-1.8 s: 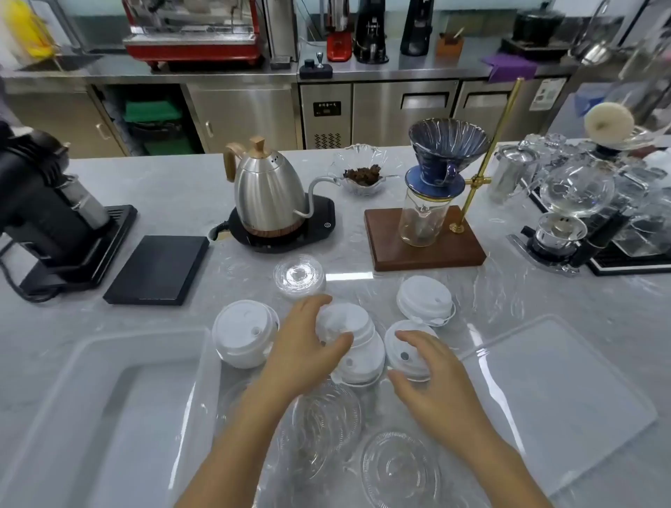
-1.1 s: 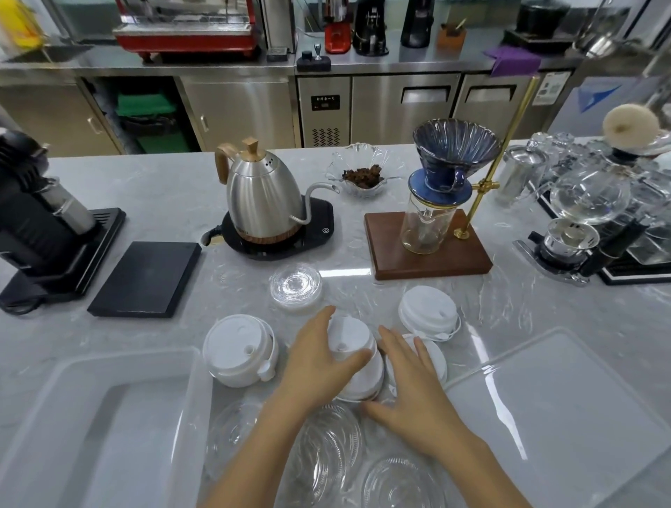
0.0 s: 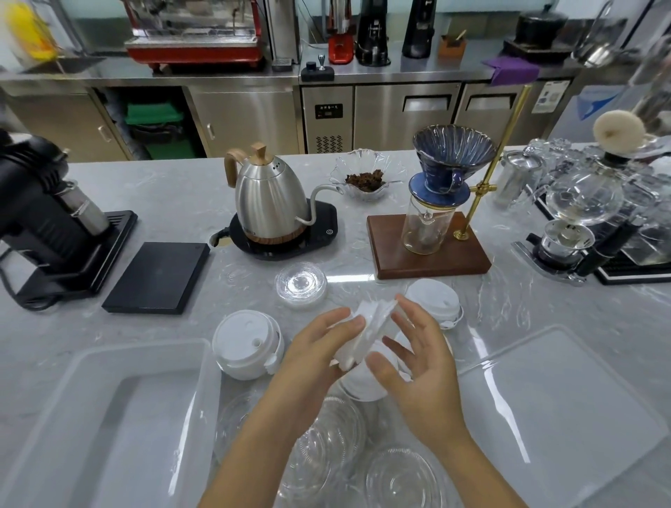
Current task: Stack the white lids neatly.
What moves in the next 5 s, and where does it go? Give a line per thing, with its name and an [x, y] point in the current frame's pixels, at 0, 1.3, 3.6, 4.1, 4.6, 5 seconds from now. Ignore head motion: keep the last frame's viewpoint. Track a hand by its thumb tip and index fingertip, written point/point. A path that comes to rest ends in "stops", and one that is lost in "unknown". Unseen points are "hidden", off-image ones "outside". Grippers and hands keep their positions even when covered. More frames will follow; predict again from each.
white plastic cup lid: [364, 332] [354, 357] [343, 384] [345, 386] [349, 388] [341, 388]
left hand: [365, 326]/[359, 313] [343, 325]/[378, 324] unknown
right hand: [369, 353]/[394, 303] [338, 418]/[366, 309] [362, 356]/[355, 328] [357, 356]/[344, 321] [379, 365]/[371, 335] [405, 373]/[434, 333]

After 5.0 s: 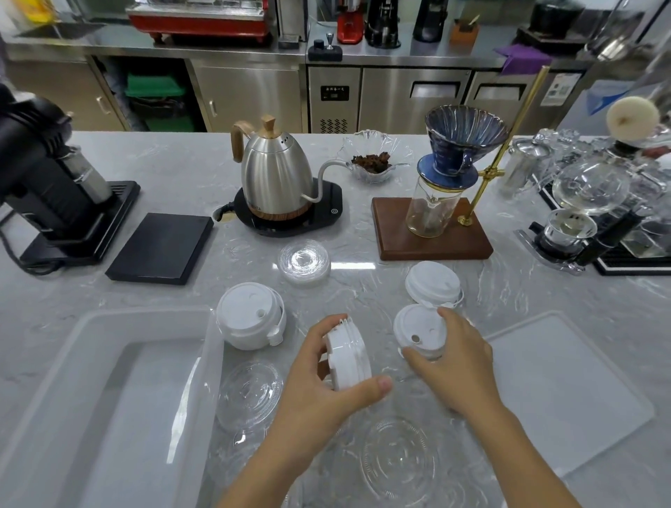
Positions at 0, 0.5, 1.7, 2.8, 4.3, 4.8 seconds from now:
white plastic cup lid: [345, 356] [345, 358] [345, 362] [364, 374] [352, 375] [343, 369]
white plastic cup lid: [420, 330] [415, 333] [395, 355] [385, 375] hidden hidden
left hand: [395, 390]/[353, 316] [393, 393]/[355, 319] [385, 386]/[357, 322] [407, 418]/[377, 338] [391, 405]/[363, 334] [381, 397]/[354, 329]
right hand: [404, 350]/[435, 313] [395, 346]/[433, 310] [411, 339]/[397, 341] [389, 326]/[357, 343] [434, 285]/[459, 270] [412, 297]/[449, 259]

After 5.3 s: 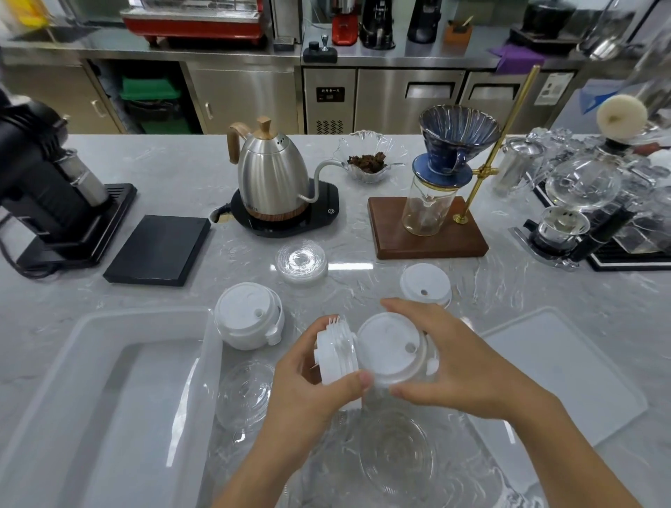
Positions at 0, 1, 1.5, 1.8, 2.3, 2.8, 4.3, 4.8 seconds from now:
white plastic cup lid: [335, 359] [341, 365] [344, 365] [346, 369] [344, 372] [341, 367] [340, 362] [352, 372]
white plastic cup lid: [391, 348] [367, 362] [364, 363] [364, 366] hidden hidden hidden hidden
white plastic cup lid: [425, 285] [425, 285] [425, 285] [425, 285] [425, 285] [425, 285] [395, 347] [385, 367]
left hand: [373, 383]/[347, 320] [378, 392]/[362, 332] [376, 396]/[359, 330] [377, 398]/[358, 330] [375, 400]/[364, 334] [373, 392]/[360, 330] [373, 393]/[352, 325] [389, 411]/[365, 333]
right hand: [391, 392]/[382, 303] [358, 410]/[354, 311] [351, 411]/[354, 302] [356, 416]/[359, 308] [344, 418]/[361, 302] [341, 428]/[339, 329] [395, 380]/[385, 308] [374, 386]/[375, 340]

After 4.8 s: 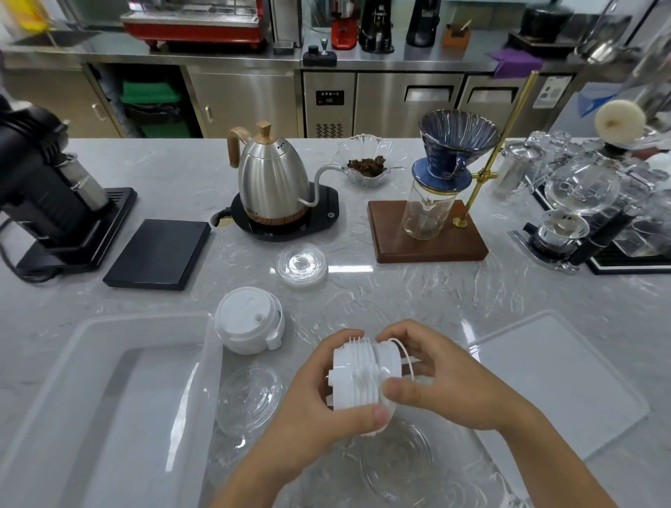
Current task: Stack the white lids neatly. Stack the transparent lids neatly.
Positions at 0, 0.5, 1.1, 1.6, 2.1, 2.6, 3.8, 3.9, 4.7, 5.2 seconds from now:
white plastic cup lid: [352, 377] [351, 380] [347, 381] [333, 379] [289, 378] [245, 384] outside outside outside outside
white plastic cup lid: [386, 374] [379, 380] [367, 381] hidden hidden hidden hidden hidden hidden hidden
left hand: [390, 417]/[366, 339] [383, 414]/[361, 339] [382, 415]/[358, 340] [372, 421]/[346, 335] [338, 415]/[305, 334] [304, 418]/[261, 334] [115, 476]/[136, 417] [121, 481]/[145, 433] [114, 460]/[134, 397] [272, 467]/[269, 428]
right hand: [375, 392]/[376, 345] [377, 373]/[360, 341] [370, 373]/[347, 342] [353, 368]/[335, 339] [310, 359]/[287, 354] [243, 410]/[234, 389] [107, 475]/[120, 433] [118, 479]/[134, 442] [150, 401]/[149, 376] [376, 407]/[372, 375]

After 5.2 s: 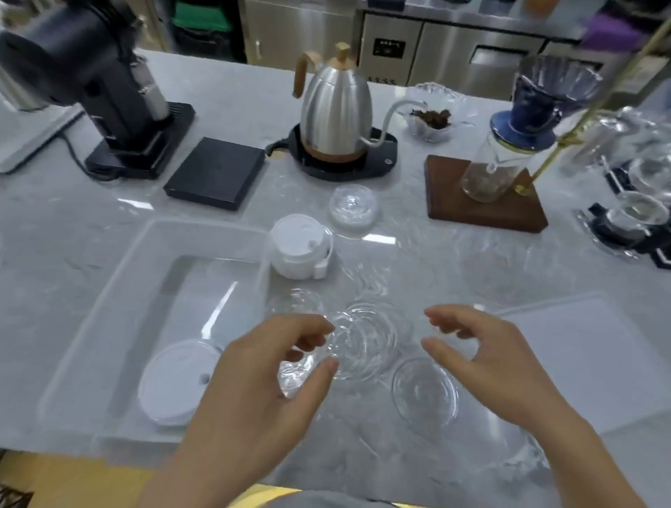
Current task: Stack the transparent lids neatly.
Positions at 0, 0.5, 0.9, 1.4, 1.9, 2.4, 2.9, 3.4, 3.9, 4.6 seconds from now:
transparent plastic cup lid: [425, 392] [425, 392] [446, 390] [454, 380] [453, 377] [442, 371] [393, 377] [362, 373] hidden hidden
transparent plastic cup lid: [305, 404] [305, 404] [305, 404] [314, 393] [325, 384] [344, 391] [345, 367] [353, 377] [297, 360] [297, 357]
transparent plastic cup lid: hidden hidden hidden hidden hidden hidden hidden hidden [344, 389] [363, 382]
left hand: [335, 364]/[335, 331] [336, 417]/[314, 354] [346, 418]/[325, 347] [350, 411]/[327, 334] [365, 404]/[327, 318] [385, 405]/[353, 312] [384, 373]/[371, 317] [397, 395]/[373, 328] [334, 365]/[311, 318] [335, 369]/[310, 314]
right hand: [423, 343]/[423, 314] [396, 419]/[423, 341] [420, 405]/[437, 344] [483, 367]/[433, 336] [484, 362]/[434, 335] [464, 355]/[426, 329] [382, 404]/[410, 321] [350, 448]/[377, 331] [352, 406]/[365, 338] [355, 389]/[366, 355]

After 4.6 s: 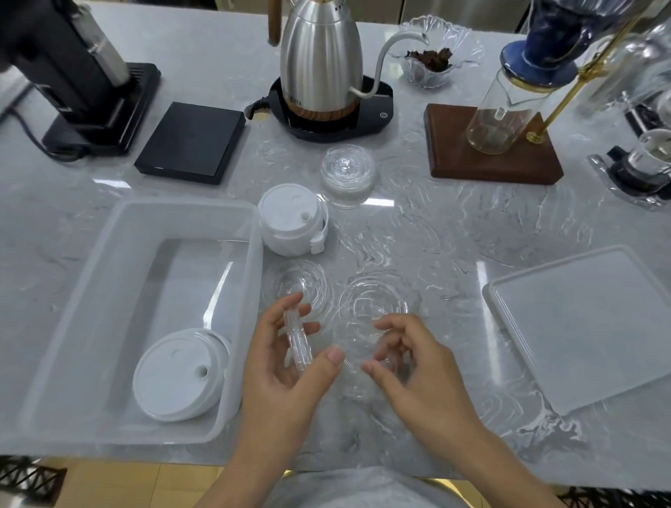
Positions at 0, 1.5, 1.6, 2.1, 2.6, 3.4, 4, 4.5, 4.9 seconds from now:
transparent plastic cup lid: [298, 338] [309, 338] [313, 339] [323, 337] [323, 338] [314, 335] [325, 332] [322, 330] [317, 335]
transparent plastic cup lid: [370, 323] [370, 323] [368, 325] [343, 331] [333, 335] hidden hidden hidden hidden
transparent plastic cup lid: [374, 305] [374, 305] [374, 305] [374, 305] [374, 305] [375, 314] [389, 321] [332, 328] hidden
left hand: [339, 355]/[306, 296] [351, 355]/[326, 304] [355, 359]/[328, 304] [363, 358]/[331, 295] [368, 362]/[341, 302] [357, 353]/[332, 302] [372, 357]/[336, 288] [365, 342]/[330, 286] [363, 356]/[335, 297]
right hand: [361, 368]/[371, 333] [350, 369]/[370, 293] [353, 365]/[373, 294] [364, 357]/[355, 324] [354, 369]/[335, 349] [354, 350]/[374, 272] [386, 325]/[395, 305] [354, 341]/[335, 317] [340, 388]/[327, 334]

